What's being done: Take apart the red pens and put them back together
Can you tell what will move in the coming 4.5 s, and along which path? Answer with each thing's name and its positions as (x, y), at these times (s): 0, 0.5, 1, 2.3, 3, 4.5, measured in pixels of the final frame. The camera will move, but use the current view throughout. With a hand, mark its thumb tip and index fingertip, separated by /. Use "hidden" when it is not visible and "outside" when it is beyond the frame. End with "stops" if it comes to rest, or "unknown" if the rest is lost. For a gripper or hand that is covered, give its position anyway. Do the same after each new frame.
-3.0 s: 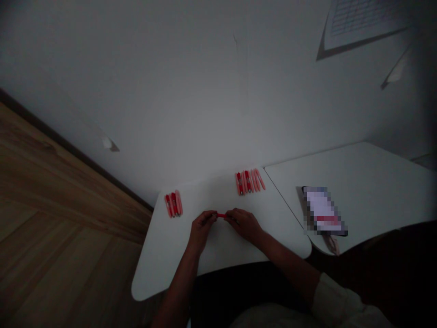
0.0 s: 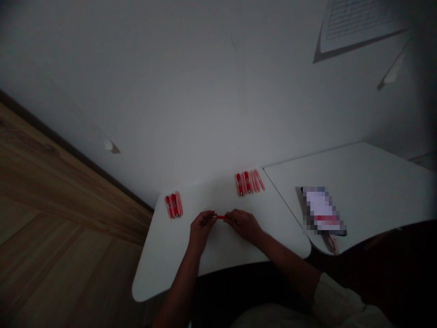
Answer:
left hand: (215, 219)/(213, 213) (214, 218)/(215, 217) (215, 217)/(215, 217) (216, 217)/(216, 215) (216, 218)/(216, 217) (223, 223)/(221, 215)
right hand: (226, 221)/(225, 219) (226, 220)/(225, 218) (226, 220)/(225, 218) (226, 221)/(225, 219) (226, 221)/(225, 219) (233, 208)/(232, 209)

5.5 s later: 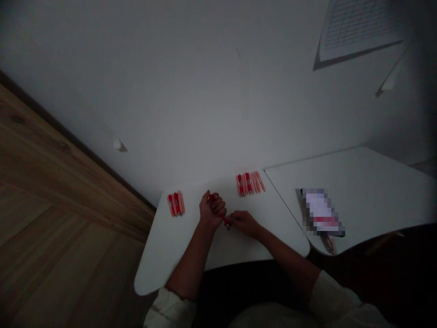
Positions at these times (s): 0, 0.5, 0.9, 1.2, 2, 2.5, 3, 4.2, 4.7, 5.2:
red retractable pen: (218, 210) (220, 211) (220, 210) (220, 211) (220, 211) (220, 210) (223, 207) (233, 185) stops
left hand: (210, 191)/(215, 199) (216, 194)/(217, 200) (216, 193)/(217, 200) (216, 194)/(217, 200) (215, 193)/(217, 199) (215, 193)/(217, 199) (214, 189)/(224, 191) (233, 186)/(233, 189) stops
right hand: (226, 218)/(228, 227) (226, 220)/(230, 230) (226, 220)/(231, 230) (226, 220)/(230, 230) (226, 220)/(230, 230) (226, 220)/(230, 230) (227, 218)/(228, 225) (240, 203)/(238, 198) stops

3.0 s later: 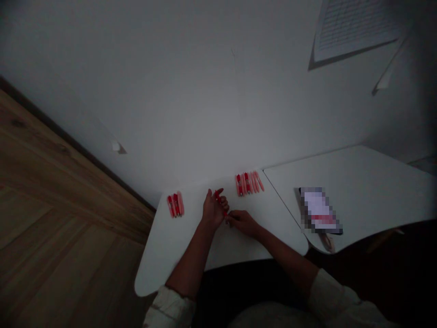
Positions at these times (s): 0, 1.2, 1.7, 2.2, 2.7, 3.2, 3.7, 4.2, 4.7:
red retractable pen: (222, 208) (232, 186) stops
left hand: (213, 190)/(222, 192) (232, 187)/(232, 189) (234, 185)/(232, 188) (234, 184)/(232, 188) (218, 199)/(219, 198) (185, 207)/(176, 203) (184, 209)/(178, 205) (186, 208)/(180, 204) (187, 207)/(183, 204)
right hand: (226, 218)/(227, 225) (238, 203)/(237, 199) (239, 203)/(236, 200) (239, 203)/(236, 201) (237, 205)/(234, 206) (237, 207)/(234, 209) stops

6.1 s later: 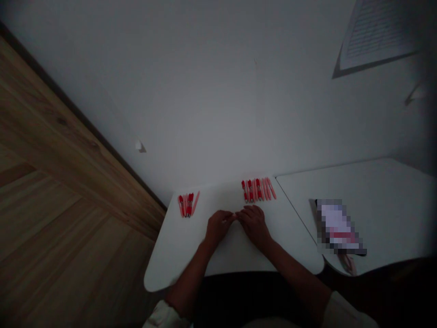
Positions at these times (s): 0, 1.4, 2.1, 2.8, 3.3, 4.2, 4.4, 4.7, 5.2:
translucent pink-red pen: (234, 215) (233, 217) (234, 218) (231, 221) stops
left hand: (234, 219)/(233, 214) (226, 212)/(232, 212) (226, 213)/(228, 212) (224, 218)/(225, 219) (223, 219)/(221, 226) (223, 220)/(224, 225) (223, 220)/(224, 220) stops
right hand: (239, 218)/(235, 213) (239, 221)/(235, 219) (238, 223)/(234, 221) (237, 225)/(233, 224) stops

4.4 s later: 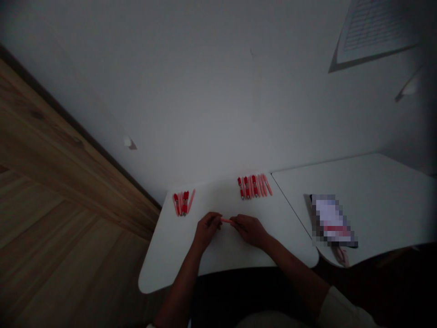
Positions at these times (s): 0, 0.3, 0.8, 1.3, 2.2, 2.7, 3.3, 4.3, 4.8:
translucent pink-red pen: (226, 220) (226, 221) (225, 220) (225, 220) (225, 220) (226, 220) (223, 218) (219, 218) (218, 217)

